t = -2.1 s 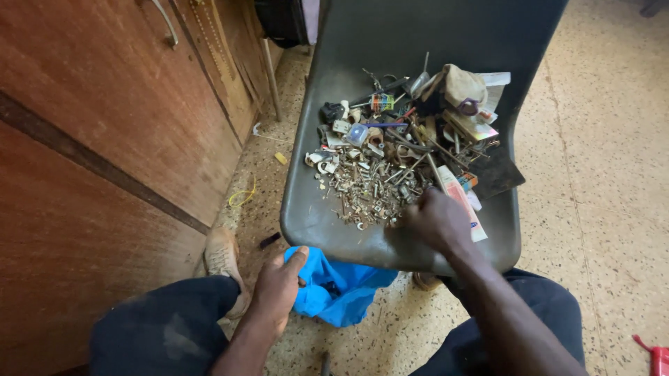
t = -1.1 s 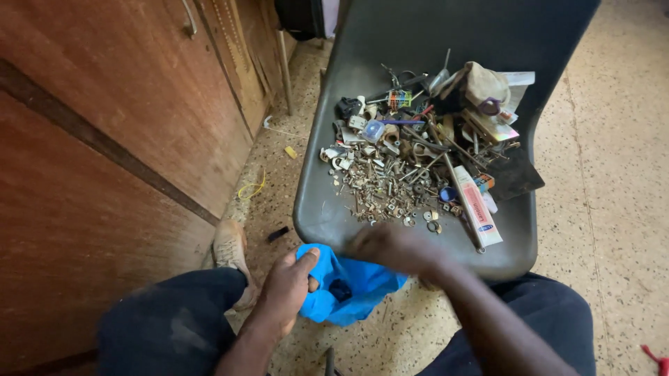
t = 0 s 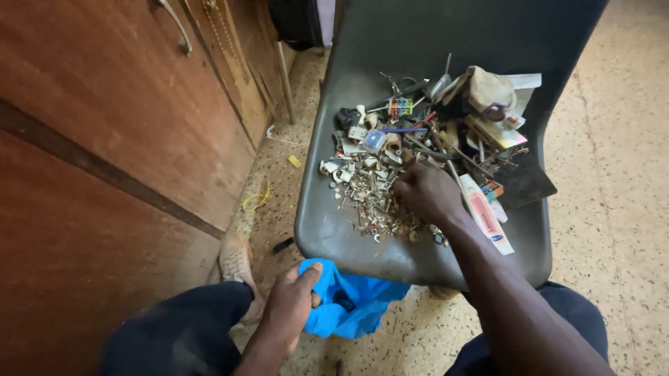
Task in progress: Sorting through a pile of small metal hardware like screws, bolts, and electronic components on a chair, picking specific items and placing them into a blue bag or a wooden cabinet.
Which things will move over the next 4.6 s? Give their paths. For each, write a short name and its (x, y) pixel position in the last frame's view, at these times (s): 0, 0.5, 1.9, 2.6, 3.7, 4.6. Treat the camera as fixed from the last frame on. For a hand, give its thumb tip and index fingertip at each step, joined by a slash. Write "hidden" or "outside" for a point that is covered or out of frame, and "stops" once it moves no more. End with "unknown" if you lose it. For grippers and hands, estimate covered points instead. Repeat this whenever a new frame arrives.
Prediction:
large white washer: hidden hidden hidden hidden (398, 161) (383, 244)
right hand: (400, 183)/(404, 192) (370, 279)/(358, 274) (390, 177)/(384, 167) (365, 175)/(369, 175) (401, 154)/(393, 151) (418, 144)/(404, 137)

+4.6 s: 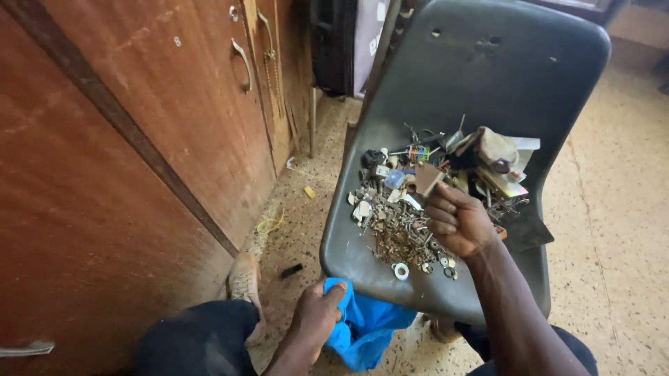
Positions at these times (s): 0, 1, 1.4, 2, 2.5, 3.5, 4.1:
blue bag: (363, 324) (354, 338) (350, 331) (362, 331) (352, 333) (362, 324) (362, 331)
large white washer: (400, 272) (400, 272) (400, 272) (375, 303) (351, 331) hidden hidden
flat brown plate piece: (428, 179) (366, 329) hidden hidden hidden hidden hidden
small dark metal clip: hidden hidden hidden hidden hidden (367, 199) (355, 221)
left hand: (343, 282)/(328, 298) (346, 291)/(350, 294) (342, 293)/(330, 305) (338, 290)/(334, 303) (339, 291)/(325, 307) (341, 287)/(327, 300) (340, 288)/(347, 275)
right hand: (441, 188)/(430, 182) (366, 322)/(359, 324) (357, 327)/(357, 334) (417, 271)/(408, 272) (358, 299)/(360, 300) (361, 205)/(369, 220) (358, 230)/(360, 226)

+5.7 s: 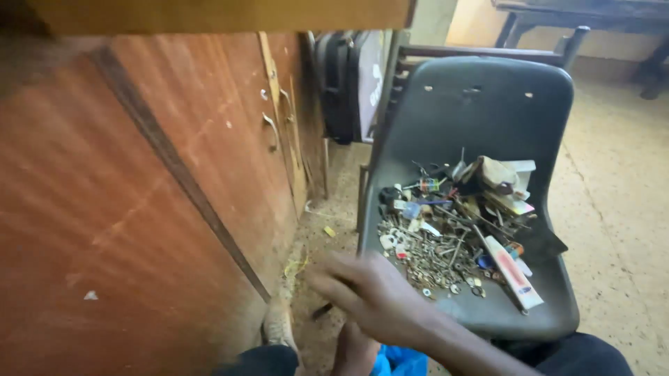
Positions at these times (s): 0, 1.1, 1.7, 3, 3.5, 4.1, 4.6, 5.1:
blue bag: hidden (407, 356) (407, 357) hidden hidden (401, 357) (410, 366) (423, 356)
right hand: (316, 261)/(307, 258) (469, 245)/(468, 256) (421, 238)/(418, 244) (321, 174)/(320, 188) outside/(1, 80) (414, 355)/(412, 351) (395, 366)/(395, 369) outside

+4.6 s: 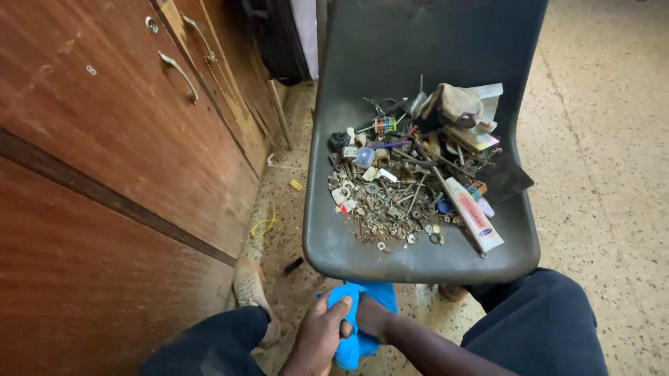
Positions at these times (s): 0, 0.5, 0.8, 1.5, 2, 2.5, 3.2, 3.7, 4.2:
blue bag: (360, 319) (369, 310) (372, 313) (369, 316) (374, 316) stops
small off-white scrap: hidden hidden hidden (372, 283) (394, 283) (394, 283) (394, 283) hidden hidden
left hand: (346, 296)/(347, 308) (307, 276)/(306, 287) (313, 276)/(313, 282) (317, 275)/(307, 294) (322, 277)/(322, 289) (325, 276)/(312, 295) (323, 276)/(319, 275) (326, 276)/(307, 298) (326, 276)/(311, 294)
right hand: (350, 317)/(351, 320) (415, 327)/(416, 325) (398, 228)/(396, 226) (376, 275)/(373, 282) (372, 262)/(367, 260) (400, 203)/(399, 205) (424, 178)/(432, 181) (399, 184)/(392, 188) (403, 187)/(406, 192)

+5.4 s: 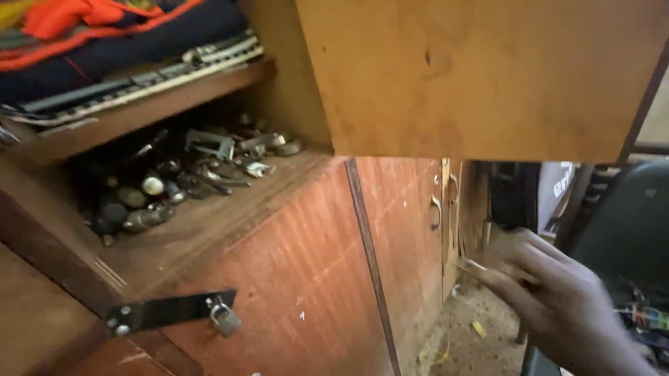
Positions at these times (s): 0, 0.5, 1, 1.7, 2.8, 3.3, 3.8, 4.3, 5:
thin metal strip: (469, 265) (275, 145) hidden hidden hidden hidden hidden hidden hidden
brass-tipped metal piece: hidden hidden hidden hidden (645, 335) (277, 154) hidden hidden hidden
right hand: (480, 278)/(490, 272) (277, 170)/(275, 171) (509, 363)/outside outside outside/(668, 365) (283, 157)/(281, 157) outside outside outside

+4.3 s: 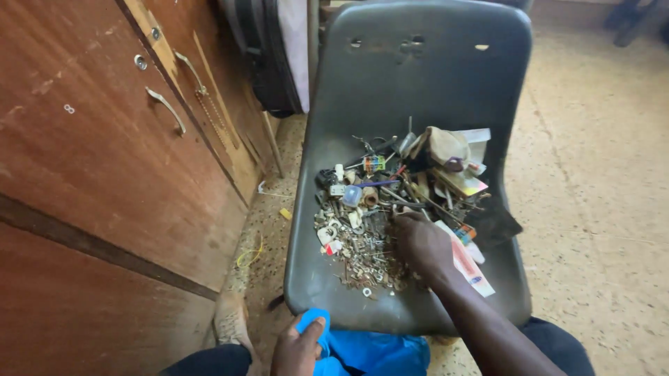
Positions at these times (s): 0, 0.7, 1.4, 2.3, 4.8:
blue bag: (371, 352) (355, 359) (351, 365) (360, 356) hidden
left hand: (320, 316)/(325, 318) (308, 325)/(313, 331) (304, 327)/(312, 327) (307, 326)/(311, 338) unknown
right hand: (392, 225)/(390, 221) (396, 249)/(401, 240) (381, 270)/(385, 283) (381, 240)/(372, 242) unknown

